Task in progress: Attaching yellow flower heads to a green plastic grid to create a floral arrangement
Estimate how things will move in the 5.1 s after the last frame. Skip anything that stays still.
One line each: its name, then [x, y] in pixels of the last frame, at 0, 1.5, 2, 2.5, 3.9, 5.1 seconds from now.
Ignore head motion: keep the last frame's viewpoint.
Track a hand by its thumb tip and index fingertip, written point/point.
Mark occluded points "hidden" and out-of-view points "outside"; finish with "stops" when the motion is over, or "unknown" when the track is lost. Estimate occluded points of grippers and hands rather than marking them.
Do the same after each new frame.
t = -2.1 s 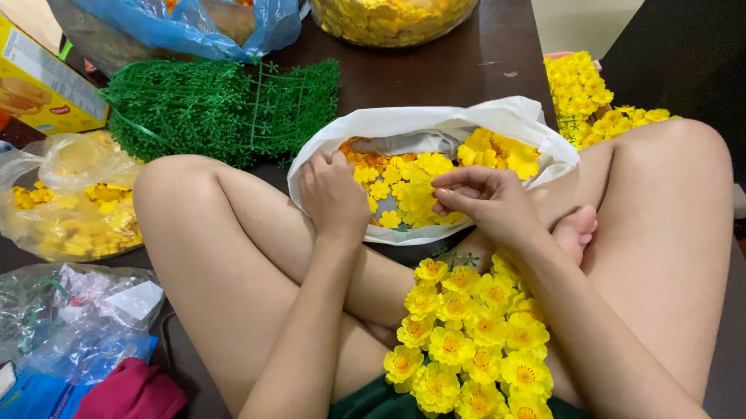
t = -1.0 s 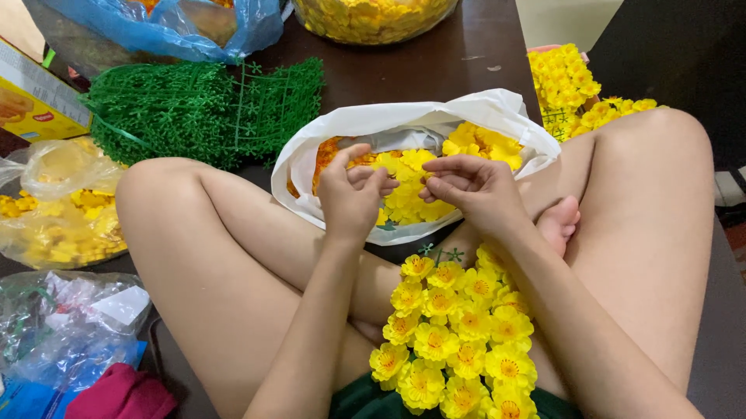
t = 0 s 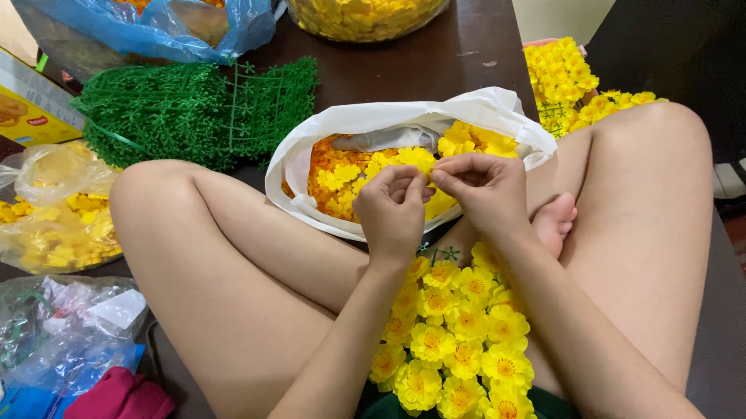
yellow fabric flower head: [424, 177] [449, 158] [448, 150] [419, 160] [428, 165] [416, 167]
left hand: [422, 176]/[420, 168] [406, 156]/[405, 155] [383, 157]/[384, 156] [397, 163]/[393, 159] [415, 159]/[430, 153] [400, 151]/[402, 156]
right hand: [430, 175]/[436, 167] [446, 167]/[454, 146] [442, 160]/[450, 135] [425, 172]/[427, 153] [424, 173]/[432, 145] [420, 180]/[424, 164]

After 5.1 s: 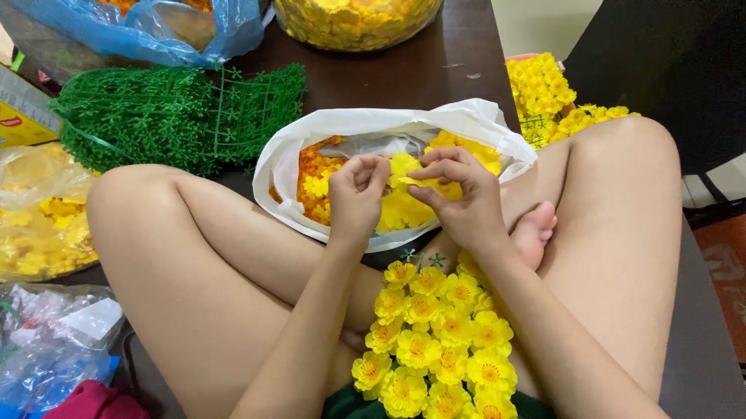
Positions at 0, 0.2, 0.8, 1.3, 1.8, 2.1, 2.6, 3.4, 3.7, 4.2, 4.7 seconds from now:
yellow fabric flower head: [403, 175] [405, 177] [411, 178] [428, 223] [427, 247] [430, 245] [430, 242] [428, 243] stops
left hand: [388, 159]/[390, 164] [393, 162]/[395, 166] [403, 170]/[402, 170] [406, 263]/[402, 266] [418, 229]/[417, 217] [423, 230]/[426, 218] [420, 240]/[429, 228] [419, 243]/[422, 235] [416, 242]/[421, 235] [338, 195]/[336, 182] [339, 150]/[342, 152]
right hand: [408, 188]/[411, 172] [407, 191]/[412, 174] [412, 184]/[423, 173] [425, 238]/[431, 208] [438, 255]/[438, 239] [441, 247]/[437, 241] [435, 246]/[435, 237] [359, 190]/[356, 184] [345, 172]/[340, 172] [360, 174]/[363, 172] [385, 194]/[382, 168]

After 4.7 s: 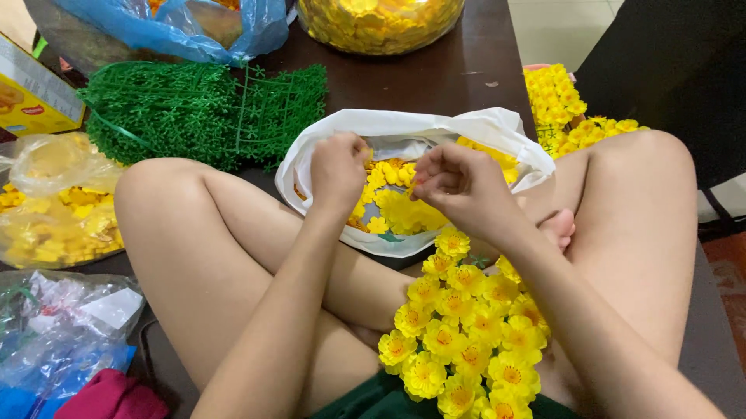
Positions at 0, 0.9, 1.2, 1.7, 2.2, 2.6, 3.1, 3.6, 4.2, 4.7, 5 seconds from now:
yellow fabric flower head: hidden hidden hidden [425, 197] [427, 193] [431, 185] [440, 187] [469, 180] [434, 186] [438, 186] [440, 191]
left hand: [364, 151]/[366, 153] [391, 173]/[387, 171] [395, 167]/[404, 196] [417, 181]/[429, 195] [412, 184]/[419, 191] [416, 186]/[421, 194] [427, 189]/[433, 198] [386, 200]/[398, 190] [430, 179]/[426, 166] [432, 177]/[438, 167] [437, 186]/[446, 177]
right hand: [414, 195]/[411, 170] [415, 191]/[414, 177] [424, 186]/[425, 174] [436, 182]/[439, 174] [439, 183]/[440, 176] [435, 183]/[441, 176] [442, 181]/[454, 172] [460, 189]/[473, 167] [435, 207]/[444, 187] stops

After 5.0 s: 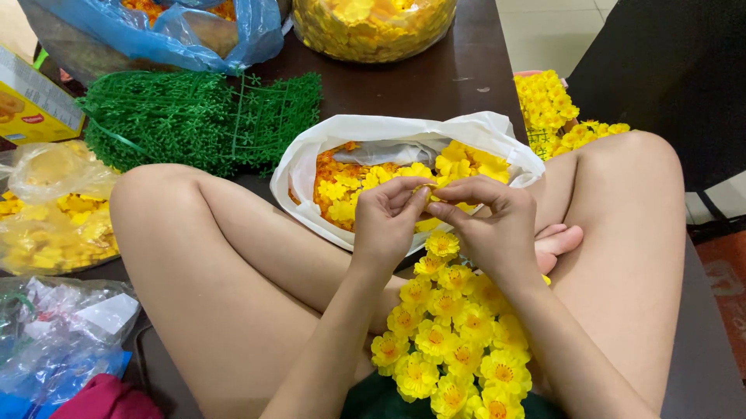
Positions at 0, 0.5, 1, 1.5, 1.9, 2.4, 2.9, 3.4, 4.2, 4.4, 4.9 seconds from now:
green grid panel covered with yellow flowers: [455, 334] [455, 334] [455, 334] [455, 334] [455, 334] [455, 334] [455, 334] [464, 336] [470, 337] [472, 339] [468, 344]
yellow fabric flower head: [429, 192] [446, 192] [477, 184] [447, 202] [430, 187] [447, 183] [463, 178] [516, 222] [483, 229] [486, 229] [479, 230]
left hand: [426, 188]/[435, 179] [407, 182]/[415, 170] [401, 221]/[399, 212] [404, 181]/[403, 182] [418, 194]/[424, 194] [428, 184]/[428, 157] [441, 184]/[443, 175] [475, 270]/[468, 253] [471, 208]/[475, 211] [477, 211]/[483, 212] [464, 227]/[469, 222]
right hand: [427, 206]/[436, 191] [430, 198]/[442, 177] [467, 187]/[478, 172] [428, 211]/[437, 190] [435, 205]/[444, 188] [446, 196]/[457, 181] [455, 188]/[477, 164] [502, 227]/[514, 209] [487, 237]/[488, 233] [489, 239]/[488, 231] [470, 246]/[478, 220]

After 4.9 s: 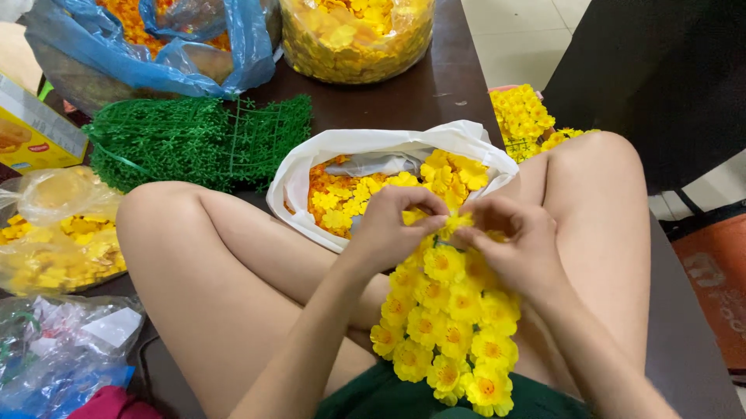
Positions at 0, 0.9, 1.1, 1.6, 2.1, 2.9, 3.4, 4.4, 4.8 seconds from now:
green grid panel covered with yellow flowers: [448, 318] [479, 126] [500, 106] [560, 107] [561, 118] [554, 134] stops
left hand: [442, 220]/[446, 215] [376, 202]/[375, 207] [378, 203]/[376, 209] [381, 207]/[380, 213] [385, 205]/[382, 212] [385, 193]/[383, 198] [331, 178]/[338, 150] [363, 211]/[361, 197] [350, 180]/[352, 180]
right hand: [449, 237]/[454, 213] [516, 126]/[557, 116] [559, 95]/[547, 90] [623, 88]/[650, 67] [614, 88]/[627, 75] [572, 90]/[572, 68] [502, 173]/[478, 160] [383, 163]/[379, 158] [408, 198]/[403, 180]

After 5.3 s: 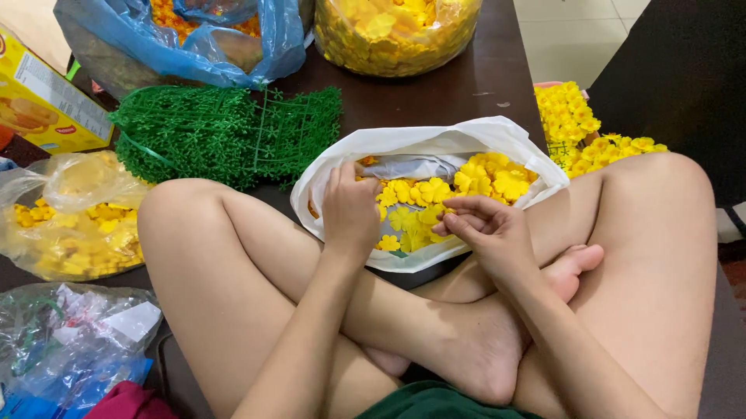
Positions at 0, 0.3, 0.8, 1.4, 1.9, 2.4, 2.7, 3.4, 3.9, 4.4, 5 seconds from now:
yellow fabric flower head: hidden hidden [448, 208] [464, 211] [463, 206] [450, 216] [441, 203] [447, 209] [476, 195] [475, 208] [456, 211]
left hand: [374, 189]/[379, 191] [422, 197]/[421, 195] [440, 208]/[441, 206] [413, 199]/[422, 197] [397, 222]/[400, 202] [412, 200]/[413, 193] [435, 208]/[430, 195] [436, 205]/[443, 198] [445, 185]/[447, 177] [452, 180]/[439, 173] [454, 197]/[452, 191]
right hand: [443, 219]/[444, 202] [449, 214]/[452, 206] [455, 213]/[460, 211] [463, 207]/[475, 203] [461, 208]/[470, 196] [448, 221]/[455, 206] [441, 226]/[449, 209] [446, 223]/[455, 210] [473, 204]/[494, 187] [462, 213]/[477, 196] [454, 219]/[466, 205]

